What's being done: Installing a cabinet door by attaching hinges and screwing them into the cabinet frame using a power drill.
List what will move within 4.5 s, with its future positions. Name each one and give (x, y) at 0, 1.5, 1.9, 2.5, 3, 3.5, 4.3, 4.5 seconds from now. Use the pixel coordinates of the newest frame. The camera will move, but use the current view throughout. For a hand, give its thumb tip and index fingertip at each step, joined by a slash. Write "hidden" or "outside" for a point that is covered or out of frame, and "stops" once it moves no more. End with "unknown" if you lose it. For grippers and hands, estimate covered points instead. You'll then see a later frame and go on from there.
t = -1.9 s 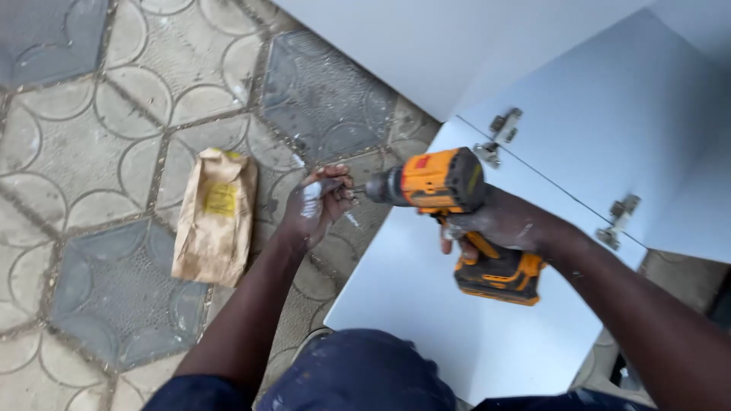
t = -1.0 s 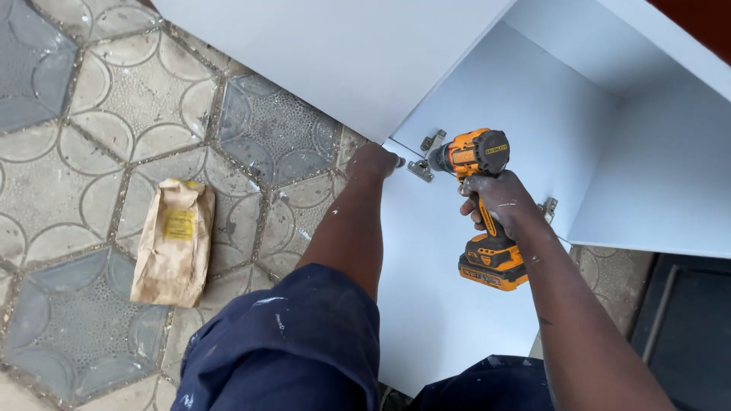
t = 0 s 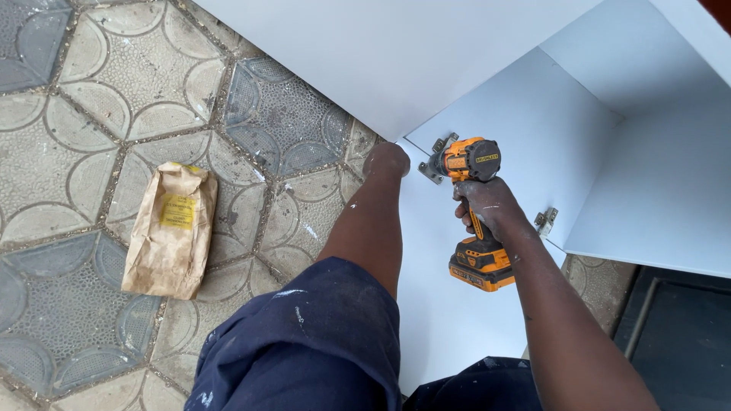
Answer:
orange and black cordless drill: (473, 185) (486, 183) (542, 202) (543, 195) (549, 197) (547, 199) (538, 194) (538, 196)
white cabinet door: (451, 285) (449, 284) (429, 273) stops
left hand: (395, 163)/(395, 166) (399, 161)/(400, 166) (416, 157)/(424, 158) (440, 130)/(444, 133) (452, 120)/(452, 133) (460, 123)/(456, 140) (448, 117)/(452, 136) (448, 120)/(452, 140)
right hand: (461, 191)/(459, 200) (473, 191)/(472, 198) (522, 211)/(521, 217) (526, 211)/(513, 191) (532, 208)/(520, 194) (530, 209)/(517, 197) (524, 208)/(510, 193) (521, 211)/(508, 195)

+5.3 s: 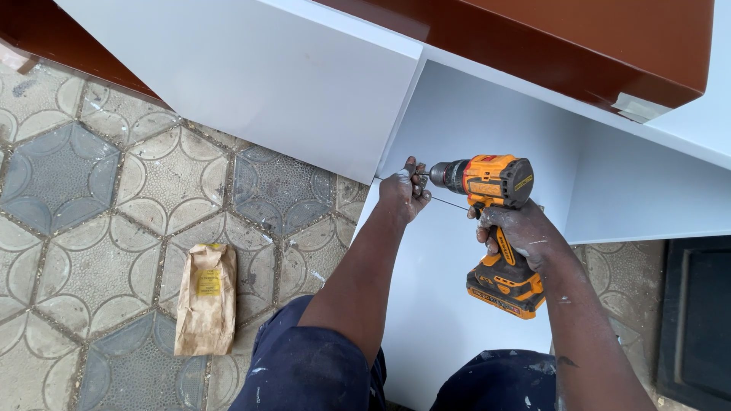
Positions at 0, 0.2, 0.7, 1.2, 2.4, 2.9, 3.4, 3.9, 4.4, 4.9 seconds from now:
orange and black cordless drill: (495, 204) (495, 205) (487, 210) (462, 214) (463, 212) (460, 214) (479, 213) (547, 275) (546, 279) (554, 275)
small metal screws: (418, 180) (420, 181) (426, 201) (427, 231) (450, 249) (450, 249) (452, 244) (476, 242) (484, 239) (491, 237)
left hand: (407, 156)/(419, 167) (409, 158)/(420, 168) (415, 177)/(427, 182) (419, 215)/(423, 210) (445, 243)/(448, 232) (450, 233)/(449, 237) (450, 232)/(449, 231) (467, 226)/(472, 224) (473, 222)/(478, 218) (477, 224)/(484, 222)
right hand: (485, 219)/(474, 208) (484, 220)/(473, 209) (476, 221)/(471, 223) (454, 223)/(454, 232) (454, 220)/(455, 228) (453, 228)/(454, 233) (475, 231)/(476, 238) (534, 295)/(531, 284) (533, 298)/(527, 280) (537, 290)/(532, 281)

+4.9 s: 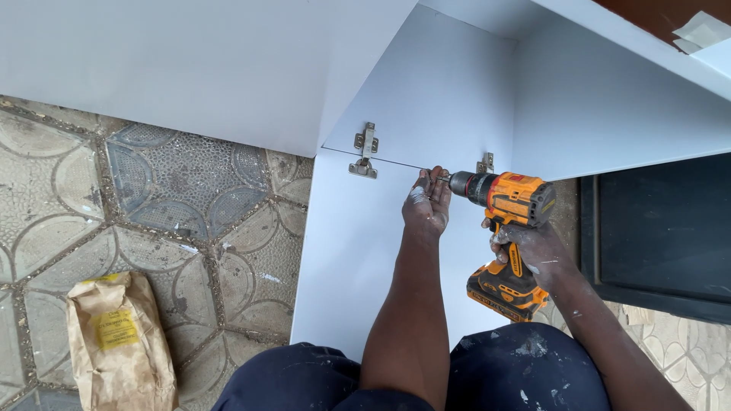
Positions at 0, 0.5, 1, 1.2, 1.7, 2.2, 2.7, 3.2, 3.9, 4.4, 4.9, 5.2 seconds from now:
orange and black cordless drill: (512, 217) (511, 220) (510, 220) (511, 220) (535, 216) (535, 212) (531, 210) (529, 208) (524, 207) (518, 218) stops
small metal screws: (436, 186) (437, 186) (437, 188) (437, 187) (436, 209) (438, 214) hidden hidden hidden (432, 203) (438, 196) (441, 195)
left hand: (422, 176)/(426, 172) (423, 172)/(430, 169) (423, 175)/(430, 171) (425, 174)/(432, 170) (428, 196)/(439, 198) (435, 205)/(437, 201) (435, 199)/(436, 201) (439, 197)/(437, 202) (438, 201)/(439, 200) (424, 193)/(429, 191) (428, 190)/(433, 184) (432, 190)/(438, 187)
right hand: (498, 235)/(491, 227) (497, 238)/(495, 232) (497, 240)/(492, 228) (498, 238)/(493, 230) (523, 222)/(517, 226) (524, 217)/(524, 223) (523, 212)/(517, 222) (521, 213)/(517, 222) (520, 221)/(518, 226) (507, 230)/(499, 217) stops

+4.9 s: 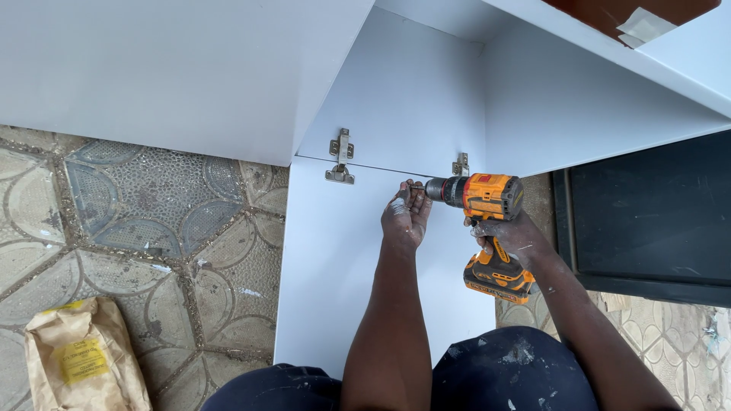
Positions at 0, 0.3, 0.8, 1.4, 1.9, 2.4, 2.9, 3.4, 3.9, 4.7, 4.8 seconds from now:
orange and black cordless drill: (487, 215) (489, 215) (511, 213) (517, 206) (516, 204) (512, 202) (516, 208) (486, 274) (492, 389) outside outside
white cabinet door: (388, 274) (388, 274) (388, 274) (388, 274) (388, 274) (388, 274) (388, 274) (388, 274) (366, 275) (513, 228) (512, 212)
small metal screws: (415, 193) (417, 192) (436, 217) hidden hidden hidden hidden hidden hidden hidden hidden
left hand: (404, 187)/(409, 181) (408, 187)/(414, 183) (436, 205)/(442, 203) (441, 208)/(442, 209) (438, 222)/(443, 210) (439, 212)/(441, 212) (422, 221)/(428, 214) (348, 310)/(369, 317) (325, 401)/(328, 401) (433, 287)/(427, 266) (445, 252)/(441, 239)
right hand: (479, 229)/(468, 214) (481, 227)/(473, 214) (501, 222)/(496, 223) (511, 211)/(504, 216) (509, 209)/(502, 214) (507, 212)/(503, 216) (511, 218)/(508, 221) (466, 282)/(470, 290) outside/(469, 400) outside outside

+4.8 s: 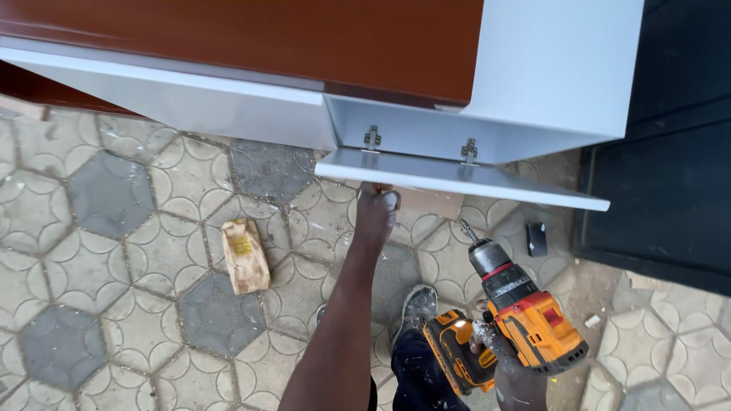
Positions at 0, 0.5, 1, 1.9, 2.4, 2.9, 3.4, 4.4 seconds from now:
orange and black cordless drill: (523, 323) (492, 306) (481, 302) (451, 285) (437, 275) (392, 245) (363, 220) (352, 221)
white cabinet door: (445, 179) (460, 157) (469, 152) stops
white cabinet door: (206, 105) (206, 105) (186, 94) (141, 99) (192, 121) (180, 129) (163, 144) (168, 176)
left hand: (399, 201)/(395, 193) (388, 158)/(391, 155) (319, 136)/(330, 133) (324, 128)/(343, 143) (286, 162)/(286, 178) (264, 160)/(267, 185) (260, 182)/(264, 208) (242, 222)/(241, 217)
right hand: (482, 333)/(487, 316) (467, 326)/(471, 327) (460, 324)/(462, 309) (432, 313)/(441, 294) (412, 300)/(420, 291) (369, 273)/(371, 254) (348, 253)/(344, 233) (347, 256)/(344, 234)

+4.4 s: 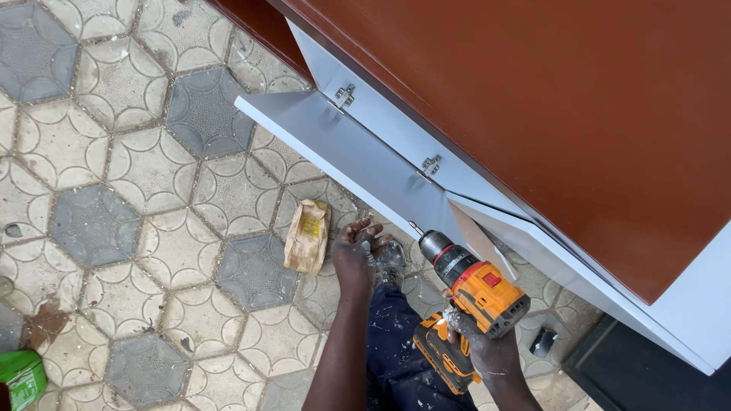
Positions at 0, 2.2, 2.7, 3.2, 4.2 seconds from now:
orange and black cordless drill: (476, 295) hidden hidden hidden (439, 206)
white cabinet door: (360, 171) (360, 171) (360, 171) (360, 171) (335, 204)
small metal screws: (368, 240) (388, 240) (395, 243) (402, 240) hidden
left hand: (370, 230)/(369, 221) (379, 224)/(389, 217) (380, 229)/(390, 225) (396, 224)/(408, 222) (333, 195)/(340, 191)

